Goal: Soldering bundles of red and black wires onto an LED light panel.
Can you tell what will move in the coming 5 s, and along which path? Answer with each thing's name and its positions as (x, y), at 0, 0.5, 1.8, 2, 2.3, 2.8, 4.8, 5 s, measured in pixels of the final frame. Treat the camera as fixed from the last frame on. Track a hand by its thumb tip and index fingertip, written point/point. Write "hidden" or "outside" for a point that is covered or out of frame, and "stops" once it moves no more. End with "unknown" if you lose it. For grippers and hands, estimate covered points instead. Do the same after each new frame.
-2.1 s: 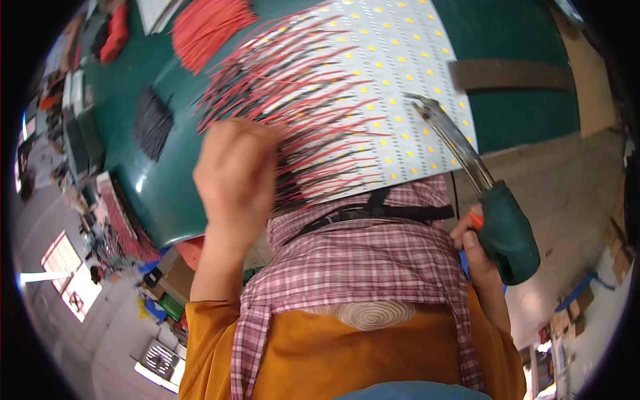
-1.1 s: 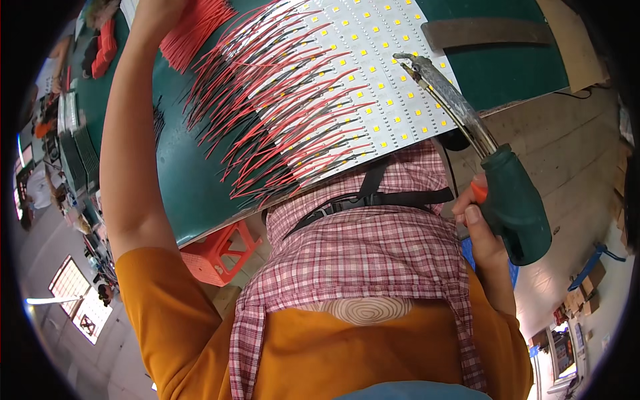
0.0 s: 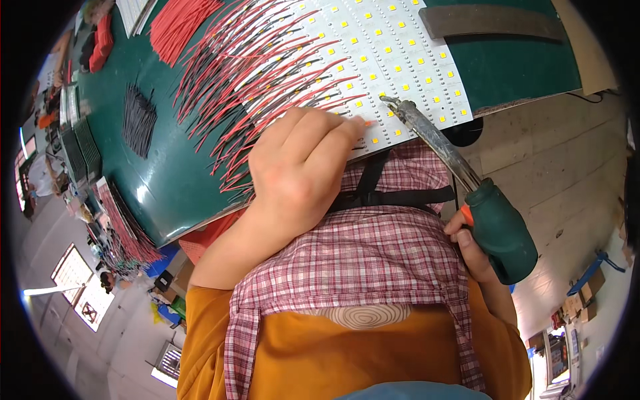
green-handled soldering iron: (477, 190) (468, 195) (488, 196) (485, 166) (484, 142) (482, 144) (482, 139) (499, 131)
small bunch of black wires: hidden hidden hidden hidden hidden (144, 92) (158, 160) (186, 129)
left hand: (342, 136)/(355, 120) (352, 130)/(359, 116) (361, 154)/(368, 135) (367, 151)/(371, 134) (129, 106)/(123, 92) (142, 102)/(137, 99) (134, 169)/(134, 158) (115, 135)/(107, 111)
right hand: (451, 230)/(452, 214) (454, 228)/(457, 224) (462, 233)/(459, 222) (464, 215)/(466, 189) (468, 197)/(471, 167) (464, 199)/(464, 170) (454, 194)/(451, 179) (459, 192)/(457, 163)

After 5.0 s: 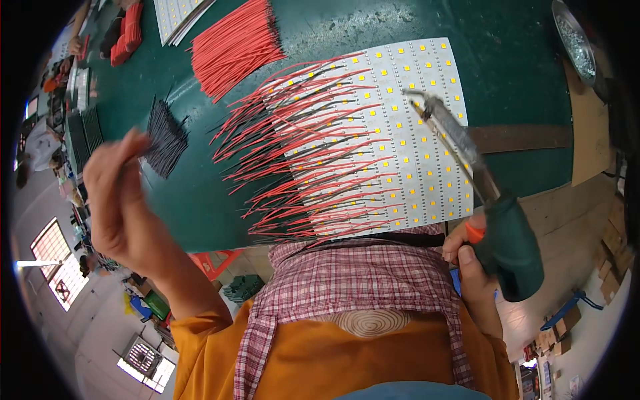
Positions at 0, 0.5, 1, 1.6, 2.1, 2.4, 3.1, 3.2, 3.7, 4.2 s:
green-handled soldering iron: (494, 202) (477, 187) (469, 194) (484, 190) (465, 205) (458, 203) (460, 210) (458, 210) (465, 207) (462, 197)
small bunch of black wires: (217, 157) (375, 101) (380, 108) (379, 104) (379, 117) (381, 115) (378, 124) (377, 127) (377, 122) (376, 117)
left hand: (147, 158)/(141, 131) (356, 112)/(363, 93) (355, 113)/(370, 99) (356, 118)/(364, 101) (357, 131)/(367, 110) (356, 127)/(368, 108) (349, 133)/(370, 117) (350, 136)/(367, 117) (351, 140)/(365, 114) (353, 136)/(363, 113)
right hand: (454, 246)/(457, 224) (442, 244)/(440, 237) (440, 254)/(434, 241) (447, 252)/(460, 212) (436, 262)/(430, 242) (433, 256)/(437, 238) (435, 257)/(429, 244) (435, 256)/(431, 247) (433, 256)/(432, 244) (434, 249)/(431, 238)

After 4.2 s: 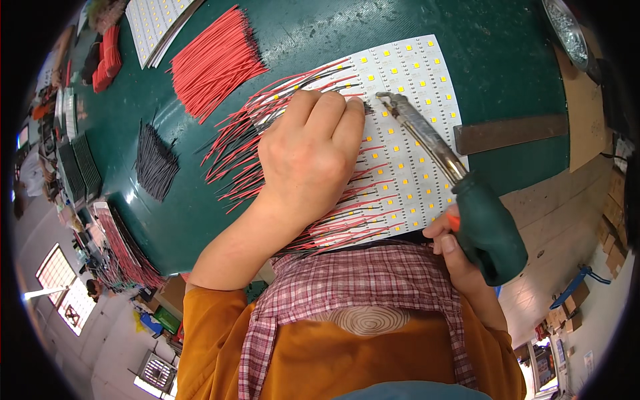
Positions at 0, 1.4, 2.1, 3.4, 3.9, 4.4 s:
green-handled soldering iron: (462, 182) (461, 203) (465, 201) (458, 212) (449, 207) (458, 200)
small bunch of black wires: (367, 108) (371, 124) (366, 121) (368, 137) (369, 135) (367, 129)
left hand: (345, 129)/(353, 104) (348, 143)/(359, 120) (342, 140)/(354, 119) (347, 155)/(358, 132) (350, 151)/(358, 131) (347, 146)/(354, 127)
right hand: (438, 237)/(434, 226) (433, 252)/(434, 235) (437, 255)/(437, 234) (435, 255)/(433, 243) (435, 249)/(430, 244) (435, 246)/(430, 244)

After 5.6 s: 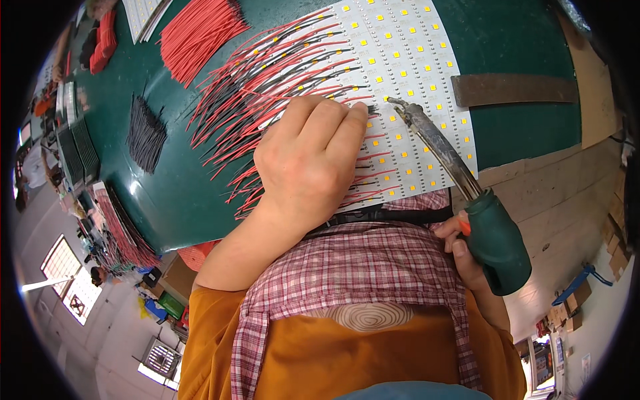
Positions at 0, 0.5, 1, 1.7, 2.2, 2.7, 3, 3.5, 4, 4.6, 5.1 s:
green-handled soldering iron: (477, 198) (469, 206) (477, 203) (467, 208) (470, 205) (468, 211) (462, 208) (466, 202) (472, 199) (470, 206) (476, 206)
small bunch of black wires: (371, 110) (374, 126) (374, 123) (378, 132) (375, 129) (381, 138) (380, 134) (378, 128) (380, 128) hidden hidden
left hand: (349, 130)/(358, 108) (350, 145)/(362, 122) (352, 138)/(362, 119) (349, 145)/(366, 131) (350, 146)/(363, 129) (349, 152)/(371, 139) (352, 147)/(370, 134) (358, 141)/(366, 128) (354, 136)/(366, 126) (359, 147)/(368, 134) (358, 151)/(366, 137)
right hand: (446, 243)/(450, 208) (445, 247)/(444, 235) (445, 241)/(443, 232) (443, 247)/(439, 238) (446, 247)/(442, 235) (446, 249)/(444, 238) (445, 243)/(443, 235) (444, 241)/(443, 231) (459, 243)/(456, 213) (447, 242)/(453, 224) (452, 239)/(449, 231)

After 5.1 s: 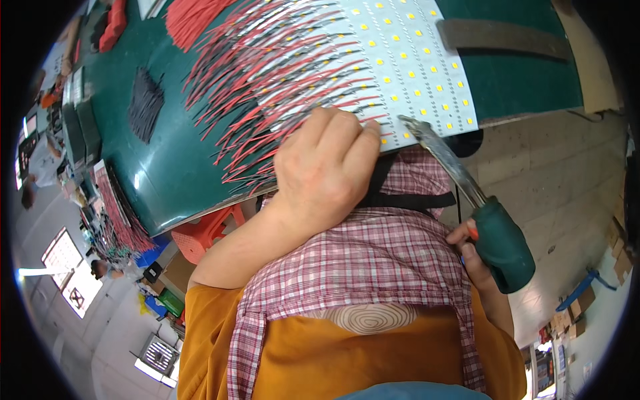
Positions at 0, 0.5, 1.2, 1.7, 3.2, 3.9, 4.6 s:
green-handled soldering iron: (483, 205) (485, 194) (493, 175) (494, 172) (467, 167) (511, 155) (511, 153)
left hand: (363, 142)/(371, 127) (372, 154)/(383, 139) (320, 82)/(327, 70) (336, 76)/(353, 62) (356, 77)/(351, 71) (363, 67)/(359, 52) (154, 55)/(151, 50)
right hand: (458, 239)/(455, 231) (461, 237)/(455, 231) (462, 225)/(457, 211) (462, 222)/(458, 209) (450, 211)/(444, 203) (480, 208)/(482, 178) (477, 211)/(486, 171)

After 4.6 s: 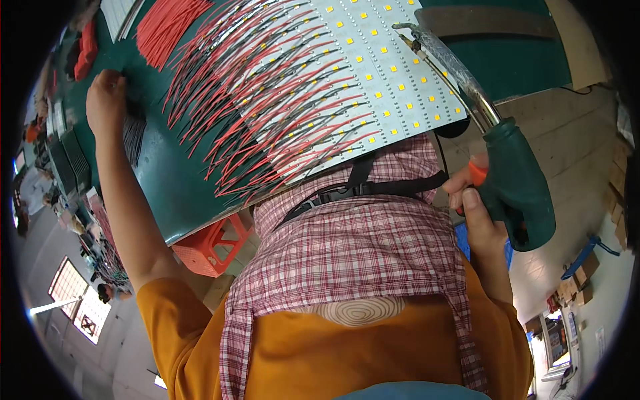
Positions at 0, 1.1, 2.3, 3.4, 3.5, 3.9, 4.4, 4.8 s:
green-handled soldering iron: (496, 129) (470, 194) (473, 185) (476, 151) (475, 138) (466, 119) (467, 116) (475, 107)
left hand: (117, 82)/(114, 77) (351, 132)/(351, 128) (355, 140)/(356, 134) (337, 119)/(330, 105) (245, 54)/(235, 33) outside outside outside
right hand: (464, 197)/(470, 151) (449, 225)/(446, 217) (454, 224)/(457, 209) (463, 205)/(460, 176) (461, 194)/(458, 163) (454, 177)/(449, 149) (450, 179)/(449, 136) (454, 172)/(452, 137)

